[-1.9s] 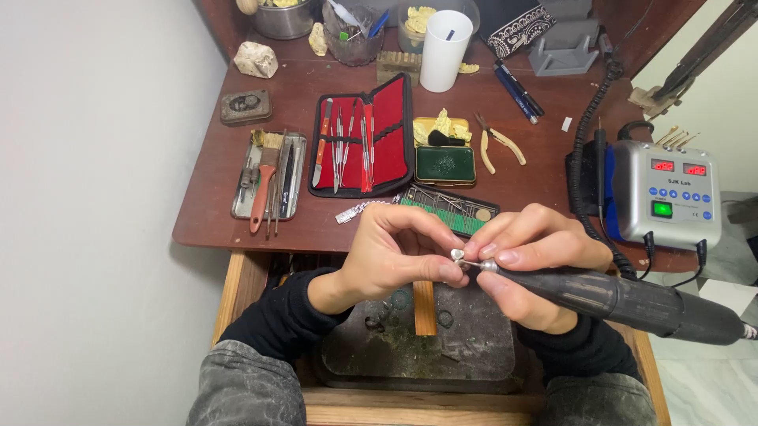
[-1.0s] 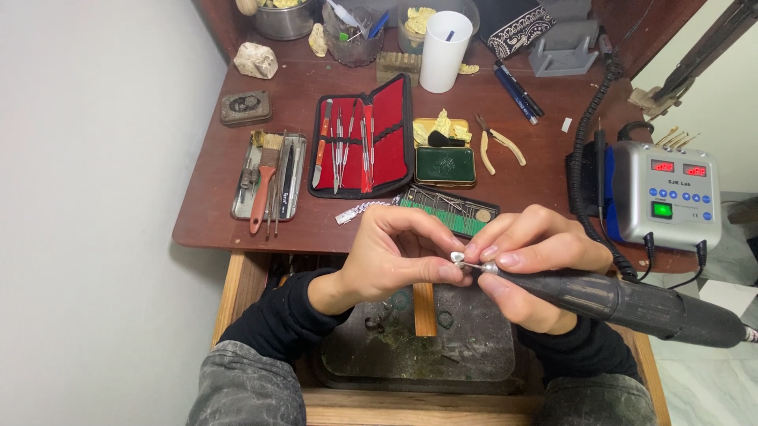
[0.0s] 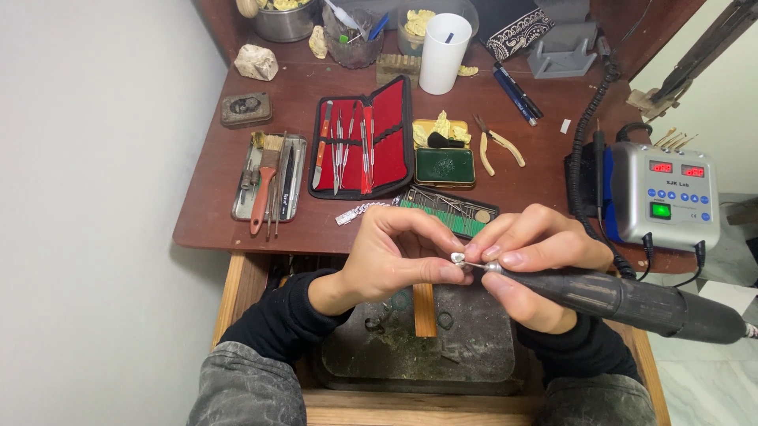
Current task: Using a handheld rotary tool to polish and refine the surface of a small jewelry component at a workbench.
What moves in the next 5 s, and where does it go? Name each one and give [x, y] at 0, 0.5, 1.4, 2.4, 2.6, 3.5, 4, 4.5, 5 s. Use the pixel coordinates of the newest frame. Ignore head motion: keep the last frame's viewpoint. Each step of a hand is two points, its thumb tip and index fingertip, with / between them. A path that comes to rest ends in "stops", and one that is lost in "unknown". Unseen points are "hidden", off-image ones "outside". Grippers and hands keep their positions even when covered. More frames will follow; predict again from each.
small silver teeth grill: [457, 259] [453, 262] [442, 224] [445, 232] [443, 222] [443, 225] [438, 215] [440, 208] [447, 201]
black rotary tool handpiece: [618, 302] [610, 304] [598, 263] [559, 267] [554, 254] [559, 260] [545, 268] [541, 263] [548, 264]
left hand: [461, 278]/[459, 252] [459, 277]/[449, 251] [456, 239]/[428, 215] [455, 238]/[432, 227] [454, 223]/[435, 212] [453, 230]/[424, 210] [446, 225]/[411, 198] [446, 219]/[415, 191] [452, 213]/[437, 186]
right hand: [485, 281]/[507, 273] [481, 286]/[504, 275] [523, 220]/[534, 208] [457, 236]/[494, 219] [463, 223]/[492, 207] [458, 227]/[492, 214] [449, 227]/[485, 221] [452, 218]/[486, 215] [454, 217]/[492, 215]

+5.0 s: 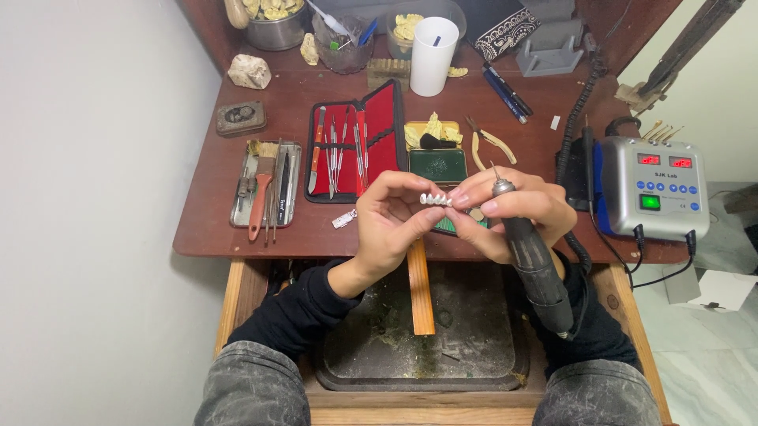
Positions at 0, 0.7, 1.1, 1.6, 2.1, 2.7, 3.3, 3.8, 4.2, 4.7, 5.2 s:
small silver teeth grill: [436, 200] [430, 209] [431, 216] [432, 222] [428, 220] [426, 213] [422, 198] [429, 199] [428, 206] stops
black rotary tool handpiece: [533, 258] [526, 258] [523, 259] [521, 259] [518, 258] [512, 256] [510, 253] [524, 255] stops
left hand: [442, 212]/[426, 186] [439, 214]/[433, 203] [441, 219]/[432, 211] [442, 222]/[432, 219] [440, 220]/[428, 219] [439, 212]/[426, 211] [436, 205]/[413, 193] [441, 212]/[427, 186] [430, 213]/[419, 198] [437, 222]/[424, 209] [433, 220]/[422, 201]
right hand: [443, 215]/[478, 212] [438, 219]/[467, 217] [438, 219]/[462, 217] [437, 220]/[460, 221] [432, 223]/[458, 220] [430, 218]/[454, 218] [431, 209]/[458, 206] [439, 212]/[468, 209] [443, 217]/[481, 208] [441, 217]/[473, 207] [443, 216]/[473, 210]

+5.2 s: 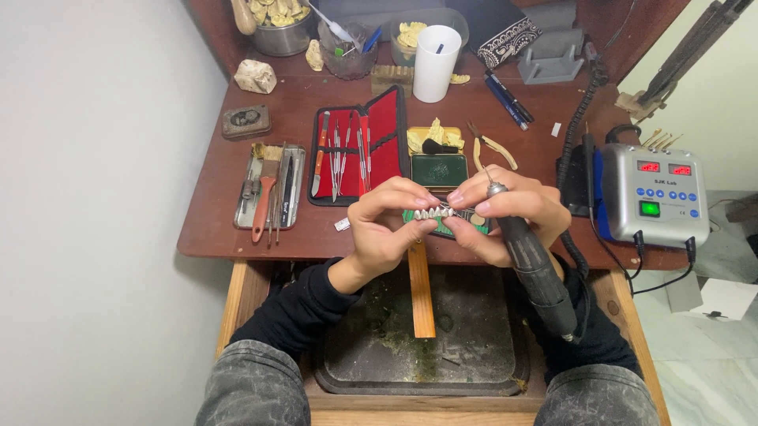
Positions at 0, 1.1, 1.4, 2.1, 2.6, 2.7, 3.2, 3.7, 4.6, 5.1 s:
small silver teeth grill: [434, 213] [437, 220] [437, 220] [442, 221] [431, 225] [429, 227] [428, 228] [431, 221] [390, 145] [376, 138]
black rotary tool handpiece: [532, 260] [537, 268] [537, 267] [535, 272] [527, 264] [526, 265] [524, 268] [526, 263] [530, 223] [533, 218]
left hand: [436, 222]/[426, 204] [437, 226]/[426, 209] [437, 226]/[426, 210] [441, 224]/[436, 208] [443, 235]/[427, 221] [442, 238]/[427, 221] [440, 240]/[424, 223] [440, 227]/[426, 218] [401, 148]/[393, 137] [385, 141]/[376, 126]
right hand: [446, 218]/[476, 213] [448, 228]/[481, 224] [448, 227]/[481, 225] [446, 235]/[482, 233] [440, 227]/[468, 226] [436, 230]/[464, 230] [435, 230]/[459, 232] [442, 220]/[466, 221] [480, 165]/[466, 176] [482, 153]/[470, 167]

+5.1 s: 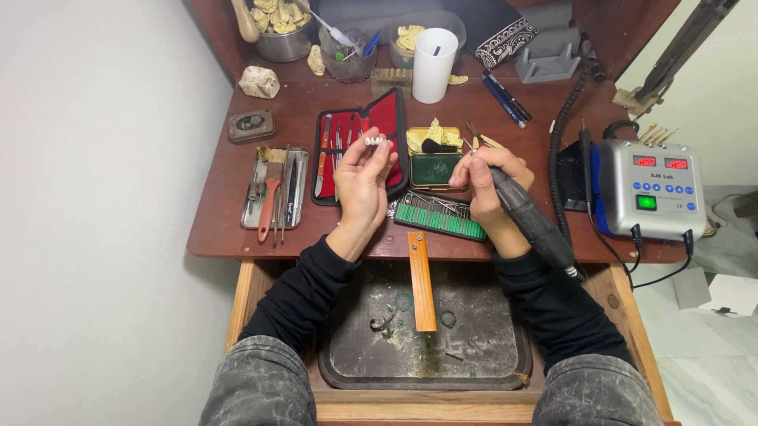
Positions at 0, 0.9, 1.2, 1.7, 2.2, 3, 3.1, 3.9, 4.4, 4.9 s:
small silver teeth grill: [374, 141] [379, 142] [398, 136] [426, 174] [412, 202] [409, 223] [410, 228] [406, 256] [406, 261] [407, 266]
black rotary tool handpiece: [526, 217] [524, 217] [530, 209] [516, 215] [491, 236] [505, 255] [531, 256] [534, 269] [536, 274] [538, 280]
left hand: [383, 144]/[375, 130] [390, 146]/[378, 135] [399, 150]/[376, 122] [411, 176]/[420, 167] [399, 199]/[403, 165] [406, 231]/[403, 215] [406, 233]/[405, 220] [413, 265]/[406, 246] [416, 275]/[404, 253] [417, 279]/[403, 259]
right hand: [476, 154]/[464, 168] [469, 165]/[455, 173] [468, 164]/[448, 153] [463, 170]/[466, 167] [412, 209]/[446, 192] [419, 239]/[449, 219] [463, 229]/[457, 226] [444, 281]/[456, 254] [447, 281]/[458, 257] [445, 285]/[455, 261]

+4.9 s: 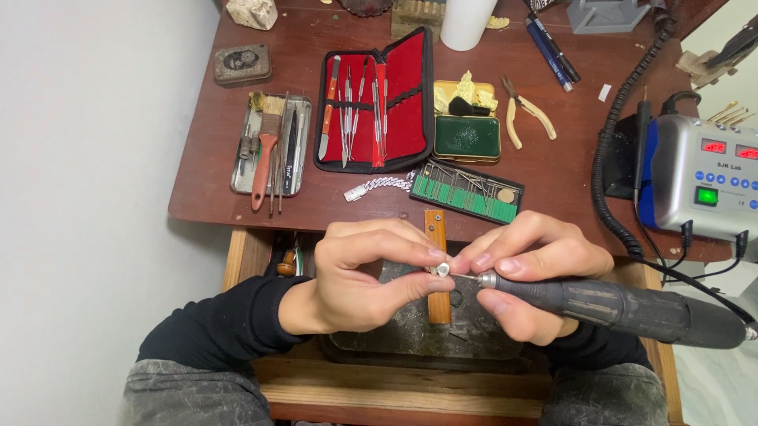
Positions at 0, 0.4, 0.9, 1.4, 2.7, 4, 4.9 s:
left hand: [451, 285]/[436, 261] [449, 289]/[434, 265] [451, 287]/[432, 262] [452, 289]/[434, 264] [451, 291]/[433, 267] [452, 294]/[434, 272] [452, 299]/[434, 276]

